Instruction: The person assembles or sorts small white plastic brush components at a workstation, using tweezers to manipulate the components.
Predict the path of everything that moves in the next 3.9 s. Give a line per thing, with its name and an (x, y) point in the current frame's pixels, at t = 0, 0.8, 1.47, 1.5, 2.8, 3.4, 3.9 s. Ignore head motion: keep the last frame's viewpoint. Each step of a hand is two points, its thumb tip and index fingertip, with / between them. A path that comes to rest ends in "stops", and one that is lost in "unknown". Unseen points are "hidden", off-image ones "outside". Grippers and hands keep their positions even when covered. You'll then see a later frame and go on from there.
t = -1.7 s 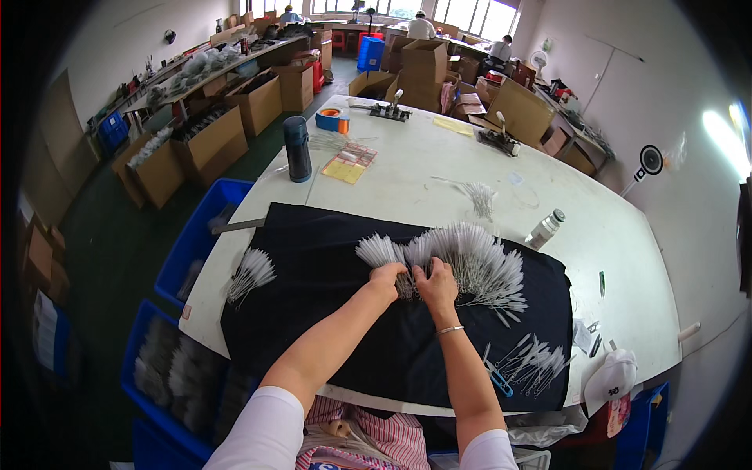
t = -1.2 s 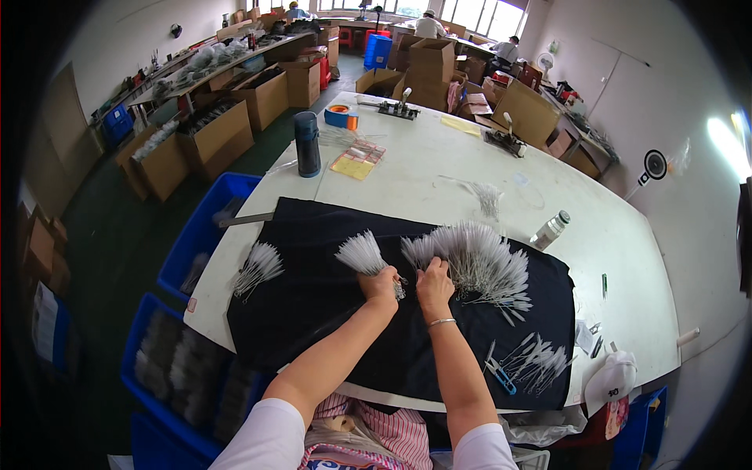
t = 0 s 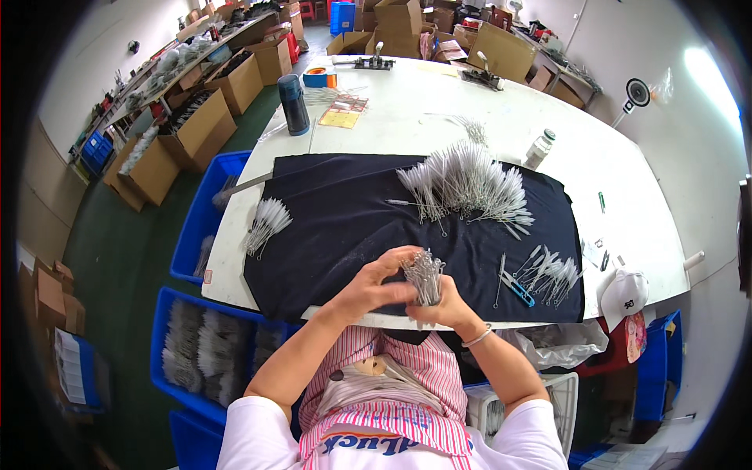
bundle of white wire brushes: (424, 277) hidden hidden hidden (388, 259) (375, 249) (367, 237)
left hand: (413, 282)/(419, 277) (466, 289)/(464, 272) (454, 300)/(456, 293) (451, 296)/(453, 288) (407, 296)/(410, 289) (396, 292)/(396, 273) (394, 279)/(385, 263)
right hand: (410, 311)/(408, 293) (421, 286)/(424, 268) (429, 298)/(440, 288) (425, 291)/(437, 283) (453, 251)/(450, 237) (429, 228)/(427, 222) (410, 220)/(406, 205)

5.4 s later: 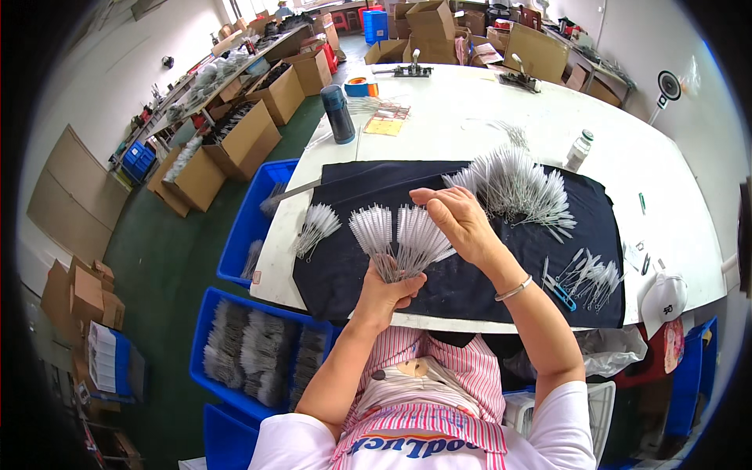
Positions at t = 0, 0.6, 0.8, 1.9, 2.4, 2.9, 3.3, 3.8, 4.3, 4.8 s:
bundle of white wire brushes: (395, 241) (386, 240) (387, 239) (428, 252) (416, 239) (411, 244) (410, 244) (403, 244) (412, 243) (415, 243)
left hand: (425, 280)/(402, 265) (416, 274)/(391, 262) (415, 275)/(390, 261) (448, 289)/(426, 271) (441, 279)/(436, 258) (435, 287)/(430, 274) (434, 288)/(430, 277) (426, 281)/(425, 273) (432, 281)/(430, 276) (431, 280)/(433, 278)
right hand: (431, 204)/(417, 203) (425, 222)/(418, 210) (428, 215)/(426, 212) (458, 213)/(455, 210) (518, 232)/(512, 214) (503, 249)/(493, 208) (457, 228)/(459, 216) (461, 220)/(462, 201) (484, 214)/(476, 197) (472, 200)/(450, 194)

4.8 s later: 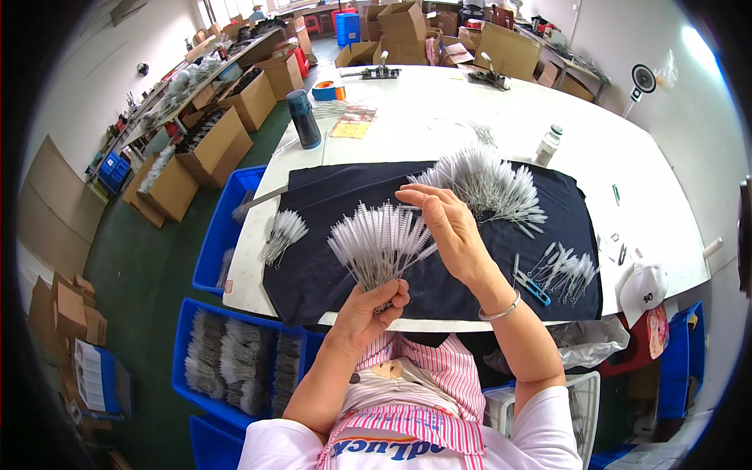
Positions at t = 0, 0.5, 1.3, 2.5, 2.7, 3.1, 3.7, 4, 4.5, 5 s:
bundle of white wire brushes: (377, 246) (385, 247) (388, 247) (367, 249) (372, 250) (376, 264) (383, 261) (392, 269) (413, 256) (391, 252)
left hand: (394, 282)/(397, 280) (413, 287)/(408, 279) (421, 286)/(408, 275) (399, 278)/(390, 272) (403, 284)/(397, 280) (401, 297)/(397, 298) (409, 298)/(408, 282) (420, 308)/(415, 300) (402, 292)/(390, 273) (410, 302)/(411, 293)
right hand: (429, 200)/(408, 194) (418, 226)/(421, 206) (448, 233)/(429, 211) (423, 207)/(423, 177) (441, 194)/(446, 165) (502, 179)/(510, 161) (520, 245)/(521, 215) (410, 269)/(419, 217) (395, 273)/(435, 220) (420, 231)/(416, 197)

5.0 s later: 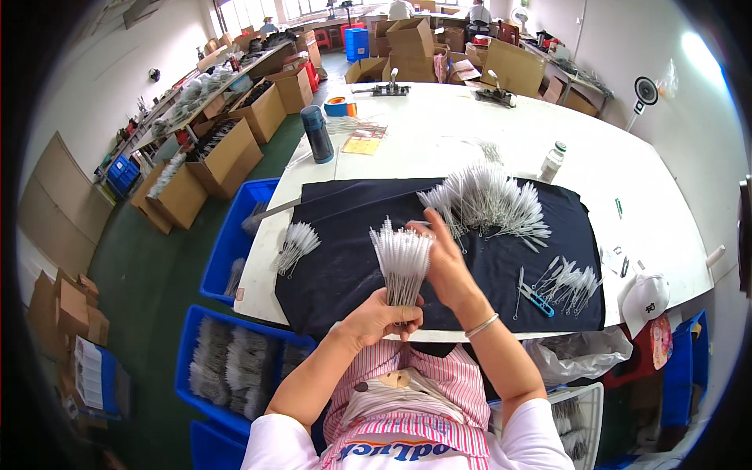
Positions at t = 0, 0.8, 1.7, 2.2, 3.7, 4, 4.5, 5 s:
bundle of white wire brushes: (402, 264) (382, 245) (383, 243) (384, 246) (407, 254) stops
left hand: (419, 312)/(421, 304) (408, 292)/(406, 268) (411, 294)/(406, 268) (411, 295)/(405, 272) (424, 296)/(416, 279) (425, 300)/(417, 283) (414, 288)/(410, 271) (418, 287)/(416, 276)
right hand: (430, 245)/(426, 213) (422, 229)/(415, 205) (431, 233)/(418, 215) (423, 227)/(423, 225) (449, 244)/(447, 254) (433, 250)/(440, 254) (365, 294)/(366, 285) (406, 205)/(418, 215)

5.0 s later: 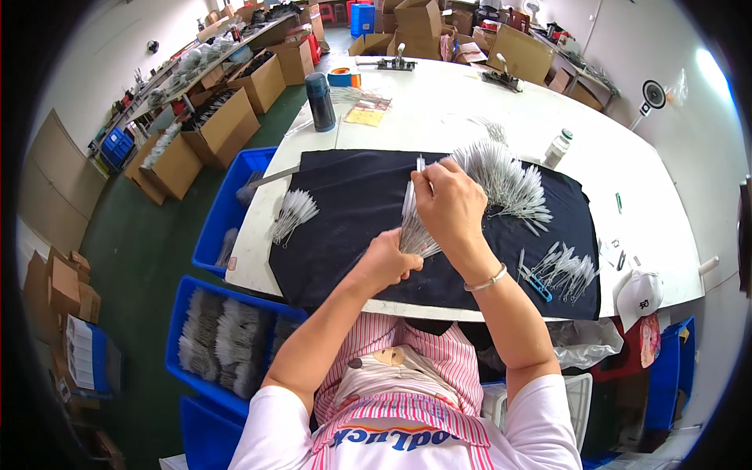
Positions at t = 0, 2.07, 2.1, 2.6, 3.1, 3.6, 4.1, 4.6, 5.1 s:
bundle of white wire brushes: (414, 229) (412, 236) (412, 236) (407, 247) (413, 227) (398, 243) (393, 248) (395, 287) (346, 247)
left hand: (421, 261)/(419, 249) (406, 279)/(403, 263) (407, 280)/(404, 263) (411, 286)/(409, 263) (406, 261)/(398, 239) (407, 268)/(414, 276) (391, 266)/(400, 257) (403, 323)/(418, 322) (359, 268)/(356, 270)
right hand: (415, 173)/(426, 184) (417, 190)/(418, 168) (415, 192)/(413, 171) (394, 212)/(403, 186) (393, 250)/(440, 208) (410, 242)/(396, 228) (434, 240)/(410, 218) (410, 288)/(370, 268) (389, 271)/(364, 261)

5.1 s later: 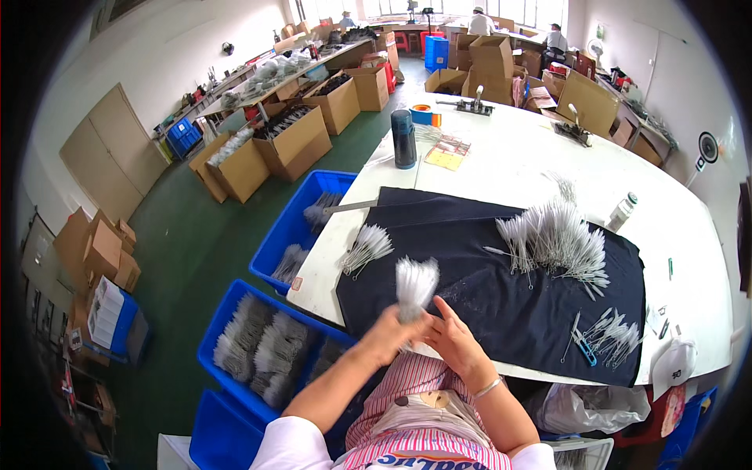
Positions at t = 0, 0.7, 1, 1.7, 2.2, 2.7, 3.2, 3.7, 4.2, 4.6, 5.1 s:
bundle of white wire brushes: (414, 291) (365, 244) stops
bundle of white wire brushes: hidden hidden hidden (500, 237) (486, 241) (492, 261) (485, 260) (475, 278) (479, 279) (495, 290) (500, 313)
small bunch of white wire brushes: hidden hidden hidden hidden hidden (589, 278) (598, 263) (585, 253) (596, 250) hidden hidden
left hand: (425, 315)/(420, 315) (374, 265)/(338, 247) (370, 266)/(334, 233) (497, 238)/(492, 242) (487, 237)/(486, 243) (505, 273)/(499, 266) (501, 273)/(499, 265) (495, 293)/(493, 282) (498, 289)/(497, 280) (512, 303)/(515, 300) (531, 317)/(536, 314)
right hand: (454, 323)/(429, 307) (441, 351)/(429, 342) (483, 336)/(477, 325) (501, 263)/(512, 258) (499, 263)/(502, 262) (583, 279)/(580, 283) (593, 269)/(593, 275) (573, 264)/(579, 272) (596, 259)/(596, 266) (514, 289)/(506, 308) (504, 343)/(519, 316)

